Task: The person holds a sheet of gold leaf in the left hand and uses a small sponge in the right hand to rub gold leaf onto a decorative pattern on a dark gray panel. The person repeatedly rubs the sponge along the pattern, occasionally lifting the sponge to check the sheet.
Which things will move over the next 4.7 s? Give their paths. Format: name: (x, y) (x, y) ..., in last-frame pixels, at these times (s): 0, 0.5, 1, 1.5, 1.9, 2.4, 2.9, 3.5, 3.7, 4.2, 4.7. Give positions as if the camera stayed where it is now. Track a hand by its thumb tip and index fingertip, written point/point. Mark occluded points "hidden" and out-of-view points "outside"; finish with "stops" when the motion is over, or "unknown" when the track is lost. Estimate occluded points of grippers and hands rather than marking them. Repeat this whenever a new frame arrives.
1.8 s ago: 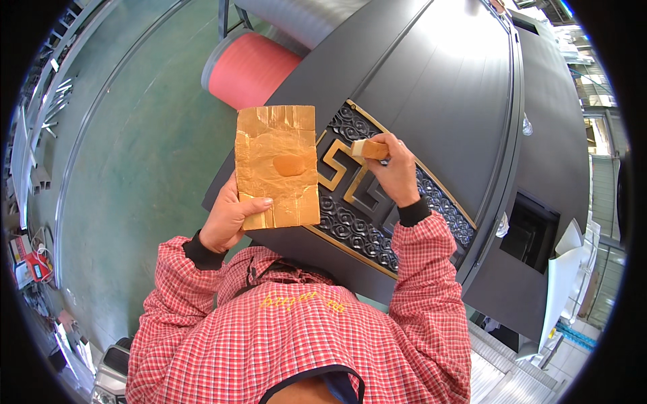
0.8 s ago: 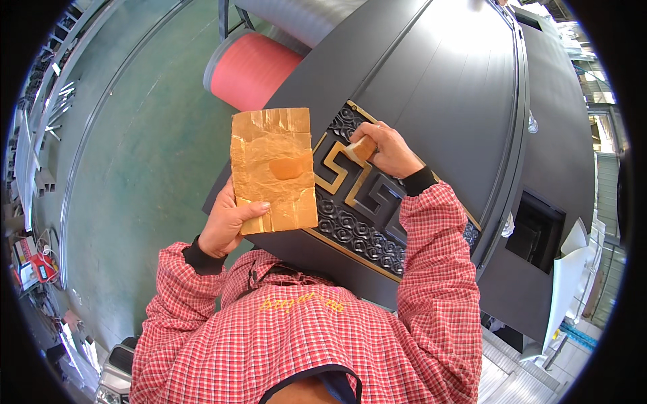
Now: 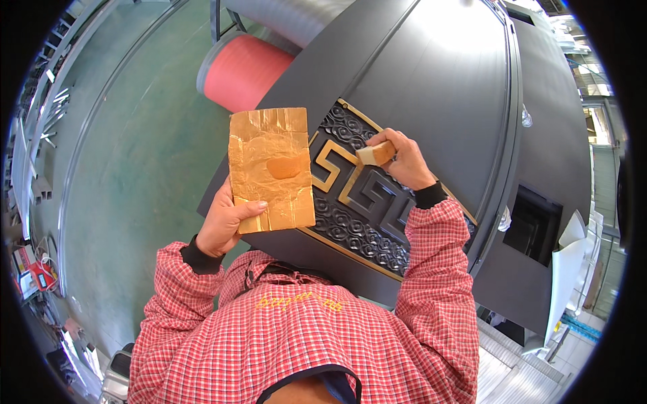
gold foil sheet: (271, 170) (270, 170) (272, 170) (279, 170) (288, 170) (290, 175) (292, 178) (267, 166) stops
small gold-stained sponge: (376, 154) (380, 153) (384, 159) (383, 157) (393, 163) (386, 177) (356, 177) (363, 187) (376, 176) (373, 174) (365, 173)
left hand: (263, 204)/(258, 165) (262, 205)/(256, 167) (264, 205)/(258, 166) (275, 203)/(271, 164) (283, 201)/(279, 164) (281, 208)/(280, 167) (282, 210)/(283, 168) (256, 198)/(253, 162) (255, 197)/(252, 163) unknown
right hand: (374, 161)/(372, 146) (379, 163)/(381, 148) (379, 171)/(382, 155) (381, 168)/(390, 153) (381, 176)/(397, 153) (374, 189)/(389, 169) (353, 192)/(355, 169) (363, 194)/(373, 181) (370, 187)/(378, 174) (367, 185)/(376, 172) (362, 182)/(371, 168)

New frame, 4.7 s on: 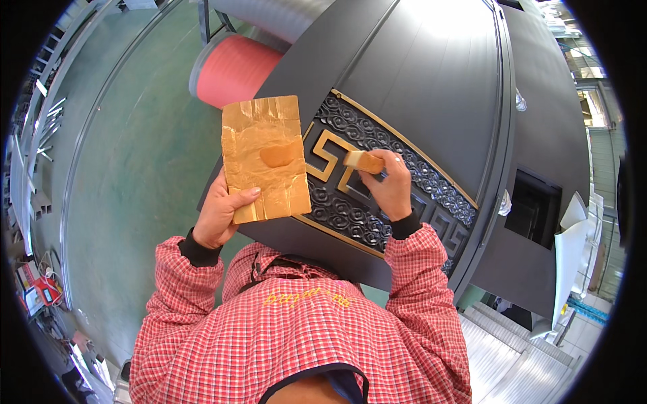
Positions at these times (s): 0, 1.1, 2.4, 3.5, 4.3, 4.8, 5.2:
gold foil sheet: (265, 159) (259, 157) (264, 159) (319, 177) (287, 143) (298, 138) (306, 138)
small gold-stained sponge: (364, 162) (340, 147) (362, 179) (375, 186) (364, 205) (373, 212) (377, 215)
left hand: (257, 189)/(251, 156) (252, 189)/(246, 155) (255, 189)/(249, 154) (309, 207)/(307, 167) (269, 168)/(277, 140) (278, 159)/(287, 133) (287, 156)/(296, 131)
right hand: (361, 171)/(369, 156) (345, 151)/(339, 136) (362, 189)/(365, 175) (373, 198)/(379, 178) (355, 207)/(373, 205) (363, 212)/(380, 211) (367, 216)/(383, 214)

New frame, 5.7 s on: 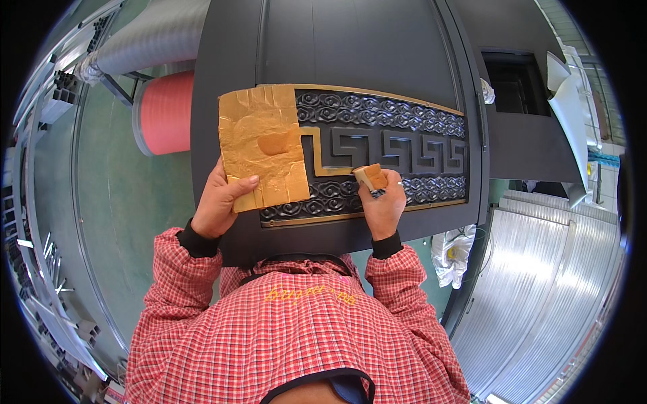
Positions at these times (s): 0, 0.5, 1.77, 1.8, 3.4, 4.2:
gold foil sheet: (263, 147) hidden (279, 152) (278, 152) hidden (262, 142)
small gold-stained sponge: (370, 178) (370, 173) (370, 154) (367, 158) (355, 149) (360, 150)
right hand: (361, 182)/(374, 174) (366, 179)/(376, 168) (370, 166)/(378, 151) (369, 167)/(376, 152) (358, 155)/(359, 138) (362, 157)/(365, 143)

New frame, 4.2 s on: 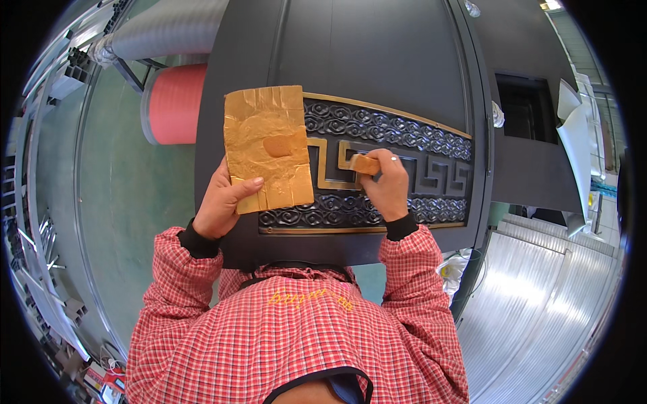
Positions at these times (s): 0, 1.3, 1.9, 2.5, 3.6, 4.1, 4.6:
gold foil sheet: (267, 148) (279, 151) (312, 167) (270, 149) (273, 149) (273, 149) (278, 149)
small gold-stained sponge: (364, 165) (375, 186) (359, 172) (373, 146) (392, 151) stops
left hand: (259, 179)/(256, 146) (270, 182)/(268, 147) (302, 197)/(300, 161) (263, 180)/(260, 146) (264, 178)/(260, 145) (265, 178)/(261, 145) (270, 178)/(265, 145)
right hand: (366, 172)/(369, 158) (372, 194)/(380, 181) (361, 182)/(369, 163) (371, 154)/(380, 140) (392, 157)/(398, 145) stops

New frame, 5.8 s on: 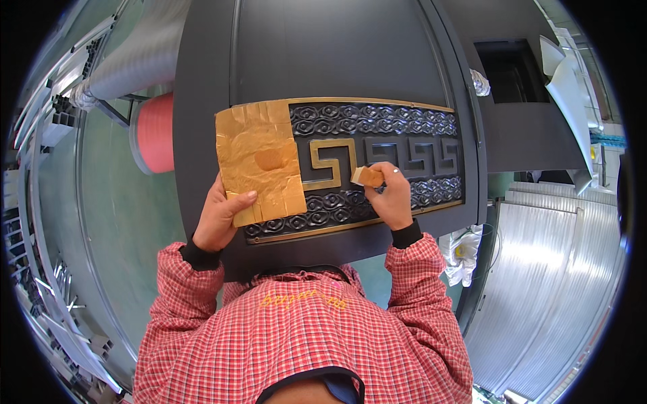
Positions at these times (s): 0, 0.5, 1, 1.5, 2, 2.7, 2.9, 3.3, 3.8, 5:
gold foil sheet: (259, 162) (255, 161) (257, 162) (285, 171) (356, 183) (310, 166) (302, 164) (299, 167) (299, 168) (312, 159)
small gold-stained sponge: (367, 178) (386, 180) (399, 177) (402, 167) (410, 174) (405, 154) (384, 144) (377, 155) (380, 145) (393, 149)
left hand: (253, 193)/(248, 161) (249, 193)/(243, 161) (251, 193)/(245, 162) (280, 205)/(273, 171) (357, 215)/(344, 181) (312, 200)/(297, 168) (306, 198)/(291, 168) (303, 199)/(287, 172) (304, 201)/(289, 174) (313, 189)/(298, 163)
right hand: (369, 185)/(374, 172) (385, 187)/(390, 174) (397, 183)/(403, 172) (401, 174)/(411, 161) (410, 185)/(417, 166) (405, 161)/(411, 146) (386, 151)/(389, 136) (380, 160)/(383, 144) (382, 153)/(384, 138) (394, 157)/(398, 144)

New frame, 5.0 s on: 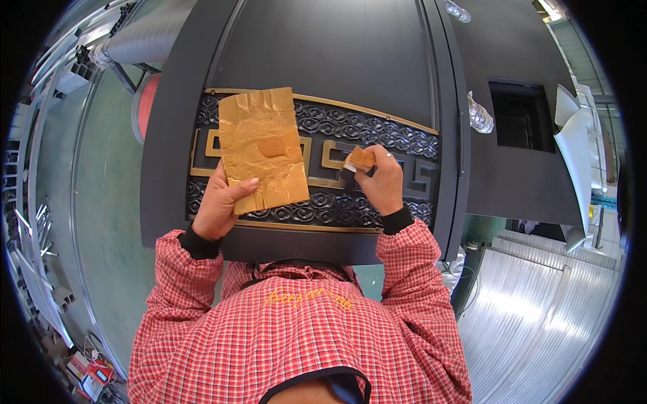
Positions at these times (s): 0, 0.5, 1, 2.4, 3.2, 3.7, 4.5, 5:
gold foil sheet: (262, 149) (267, 150) (266, 149) (276, 152) (312, 164) (291, 151) stops
small gold-stained sponge: (359, 160) (359, 167) (349, 144) (379, 146) (361, 172) (373, 150) (368, 181) (385, 192)
left hand: (255, 179)/(251, 151) (259, 178)/(255, 150) (259, 179)/(256, 151) (268, 181)/(265, 153) (301, 191)/(298, 158) (281, 180)/(280, 153) stops
right hand: (359, 168)/(365, 155) (357, 176)/(365, 162) (350, 151)/(354, 137) (377, 153)/(383, 140) (366, 177)/(366, 157) (372, 158)/(378, 144) (370, 188)/(376, 176) (385, 200)/(392, 187)

